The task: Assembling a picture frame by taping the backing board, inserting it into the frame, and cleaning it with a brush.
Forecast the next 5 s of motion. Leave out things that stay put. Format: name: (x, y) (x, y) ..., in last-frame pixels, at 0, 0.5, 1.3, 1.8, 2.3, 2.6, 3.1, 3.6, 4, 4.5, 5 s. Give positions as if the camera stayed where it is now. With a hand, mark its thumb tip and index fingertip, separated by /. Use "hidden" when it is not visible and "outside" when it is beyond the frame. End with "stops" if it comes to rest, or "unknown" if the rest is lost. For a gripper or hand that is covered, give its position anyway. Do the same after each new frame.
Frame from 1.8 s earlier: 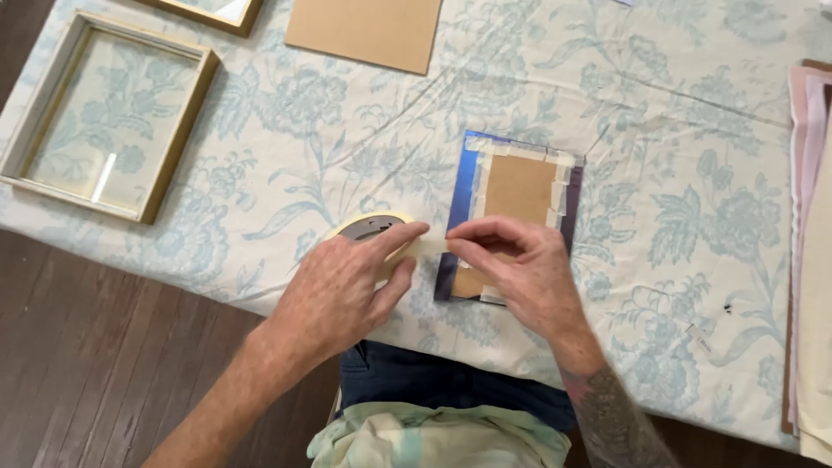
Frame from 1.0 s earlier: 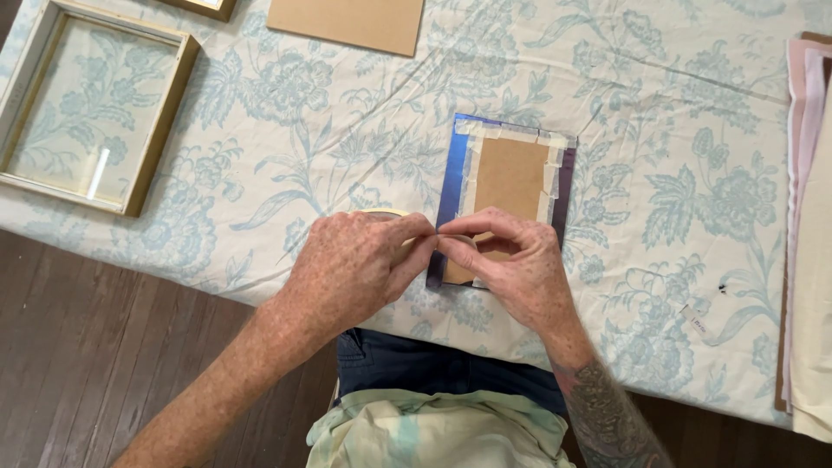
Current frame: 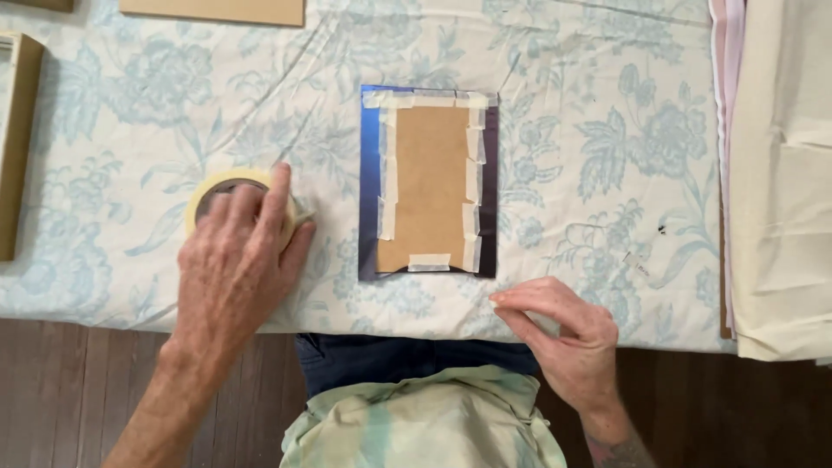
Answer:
small strip of masking tape: (493, 299) (481, 315) (472, 276) (494, 278) (489, 268) (484, 272) (467, 281) (464, 275) stops
left hand: (310, 222)/(281, 167) (478, 324)/(474, 307) (449, 275)/(450, 270) (474, 265)/(485, 265) (477, 266)/(482, 259) (467, 277)/(479, 258) (456, 283)/(461, 260) (455, 275)/(469, 246) (454, 269)/(466, 241) (456, 267)/(445, 274) (449, 258)/(443, 275)
right hand: (492, 315)/(497, 302) (474, 322)/(486, 306) (486, 273)/(492, 268) (491, 270)/(492, 268) (491, 267)/(494, 267) (472, 300)/(494, 251) (474, 283)/(474, 280) (473, 276)/(477, 270) (472, 284)/(477, 280) (468, 282)/(476, 274) (470, 280)/(484, 264)

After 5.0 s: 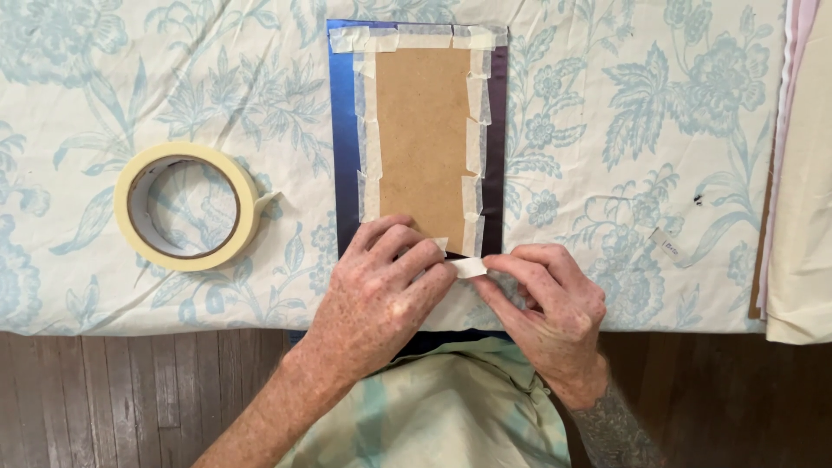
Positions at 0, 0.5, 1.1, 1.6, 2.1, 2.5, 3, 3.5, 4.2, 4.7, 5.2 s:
small strip of masking tape: (468, 266) (463, 266) (466, 262) (466, 258) (466, 253) (470, 257) (474, 261) (472, 257) (468, 252) stops
left hand: (448, 255)/(440, 274) (451, 263)/(435, 267) (446, 253)/(444, 259) (451, 246)/(442, 252) (441, 239)/(450, 245) (450, 248)/(445, 259) (444, 255)/(446, 257) (450, 249)/(453, 244) (455, 243)/(437, 238) stops
right hand: (473, 271)/(490, 254) (481, 271)/(484, 264) (479, 265)/(485, 261) (477, 256)/(484, 257) (476, 254)/(479, 244) (473, 259)/(481, 252) (474, 256)/(485, 255) (475, 263)/(487, 256) (474, 257)/(489, 258) stops

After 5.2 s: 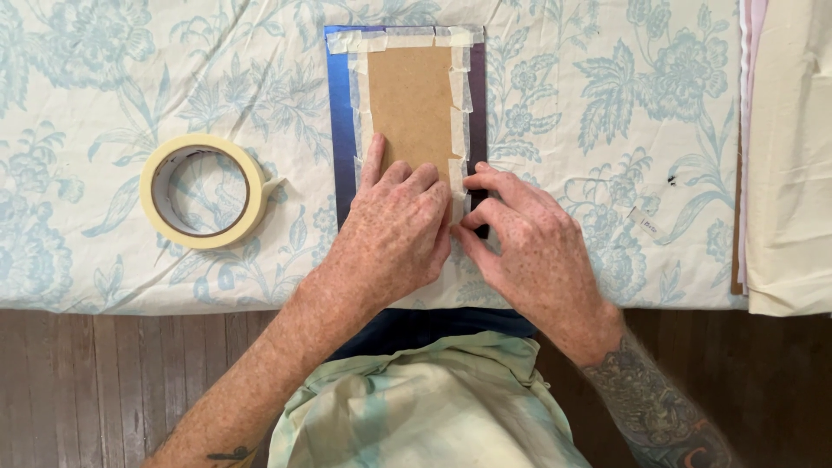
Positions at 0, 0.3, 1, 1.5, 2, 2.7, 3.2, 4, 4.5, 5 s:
left hand: (441, 225)/(429, 213) (441, 223)/(429, 212) (439, 219)/(426, 219) (438, 222)/(431, 228) (439, 221)/(433, 232) (438, 218)/(426, 232) (437, 219)/(416, 218) (424, 203)/(415, 208) (420, 232)/(415, 229) (422, 231)/(413, 231)
right hand: (465, 226)/(475, 230) (460, 229)/(474, 236) (452, 235)/(473, 232) (454, 231)/(479, 234) (456, 229)/(475, 232) (463, 224)/(484, 233) (464, 227)/(480, 228) (474, 209)/(473, 192) (451, 245)/(449, 240) (449, 246)/(448, 237)

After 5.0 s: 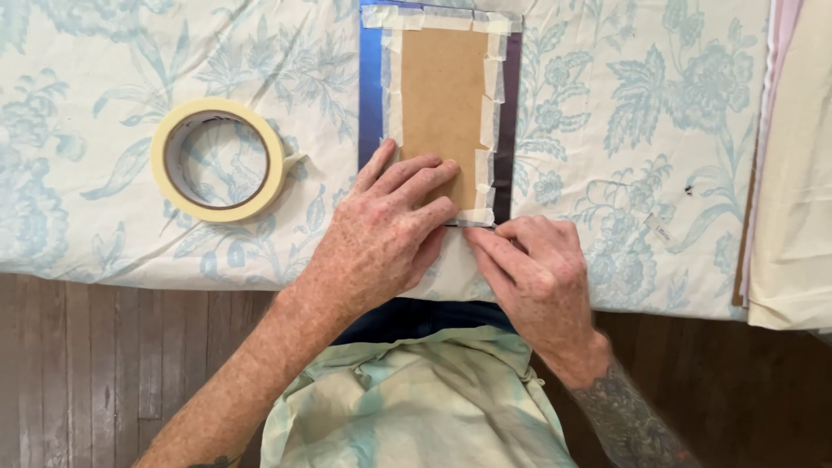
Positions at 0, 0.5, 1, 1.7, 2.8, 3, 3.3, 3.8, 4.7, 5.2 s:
left hand: (449, 220)/(439, 219) (438, 233)/(442, 215) (474, 253)/(479, 222) (481, 238)/(494, 218) (495, 219)/(483, 226) (493, 218)/(477, 227) (486, 219)/(474, 225) (489, 226)/(477, 226) (497, 220)/(484, 227) (498, 222)/(488, 226)
right hand: (471, 238)/(473, 228) (508, 254)/(514, 247) (531, 228)/(518, 205) (506, 236)/(518, 225) (523, 240)/(520, 243) (524, 231)/(516, 232) (508, 235)/(508, 235) (503, 221)/(512, 222) (522, 222)/(518, 220) (511, 219)/(509, 215)

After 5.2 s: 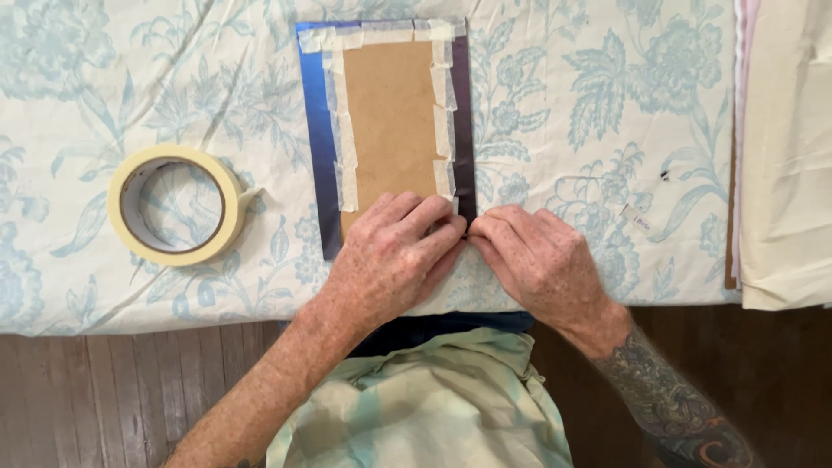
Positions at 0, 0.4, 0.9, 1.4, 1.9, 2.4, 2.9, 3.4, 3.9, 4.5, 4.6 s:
roll of masking tape: (175, 204) (175, 204) (175, 204) (175, 204) (175, 204) (175, 204) (175, 204) (192, 226) (196, 255) (215, 251) (215, 254)
small strip of masking tape: hidden hidden hidden hidden hidden hidden hidden hidden (257, 239) (284, 233) (285, 237)
left hand: (460, 235)/(450, 240) (461, 235)/(453, 236) (458, 234)/(454, 239) (452, 232)/(446, 237) (443, 240)/(447, 233) (447, 235)/(445, 236) (414, 241)/(433, 207) (245, 270)/(209, 220) (257, 277)/(248, 228) (271, 240)/(273, 236) (273, 242)/(276, 237)
right hand: (475, 229)/(472, 225) (480, 242)/(476, 226) (485, 250)/(480, 249) (471, 240)/(476, 243) (472, 238)/(471, 238) (485, 243)/(480, 232) (510, 238)/(499, 224) (316, 255)/(297, 196) (268, 250)/(266, 235) (279, 248)/(265, 223) (286, 248)/(278, 234)

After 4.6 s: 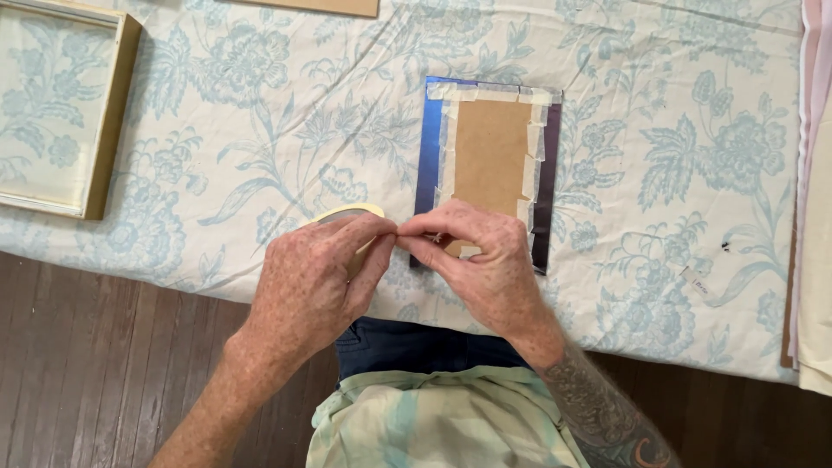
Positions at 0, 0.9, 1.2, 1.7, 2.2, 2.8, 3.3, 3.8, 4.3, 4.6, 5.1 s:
roll of masking tape: (343, 238) (326, 212) stops
small strip of masking tape: (400, 234) (562, 315) (541, 302) (537, 285) (535, 280) (532, 278) (532, 276) (533, 274) (537, 275) (540, 275) (546, 273)
left hand: (390, 236)/(390, 234) (387, 227)/(375, 178) (541, 311)/(533, 301) (529, 292)/(524, 292) (520, 284)/(518, 286) (516, 280)/(514, 280) (510, 275)/(515, 279) (510, 273)/(519, 276) (521, 273)/(527, 266) (519, 265)/(526, 269) (516, 266)/(525, 270)
right hand: (399, 243)/(398, 230) (567, 322)/(570, 314) (544, 305)/(549, 296) (546, 298)/(548, 291) (551, 294)/(548, 286) (550, 293)/(548, 277) (551, 289)/(547, 276) (551, 286)/(549, 275) (552, 284)/(551, 275) (551, 281)/(552, 274) (551, 286)/(566, 267)

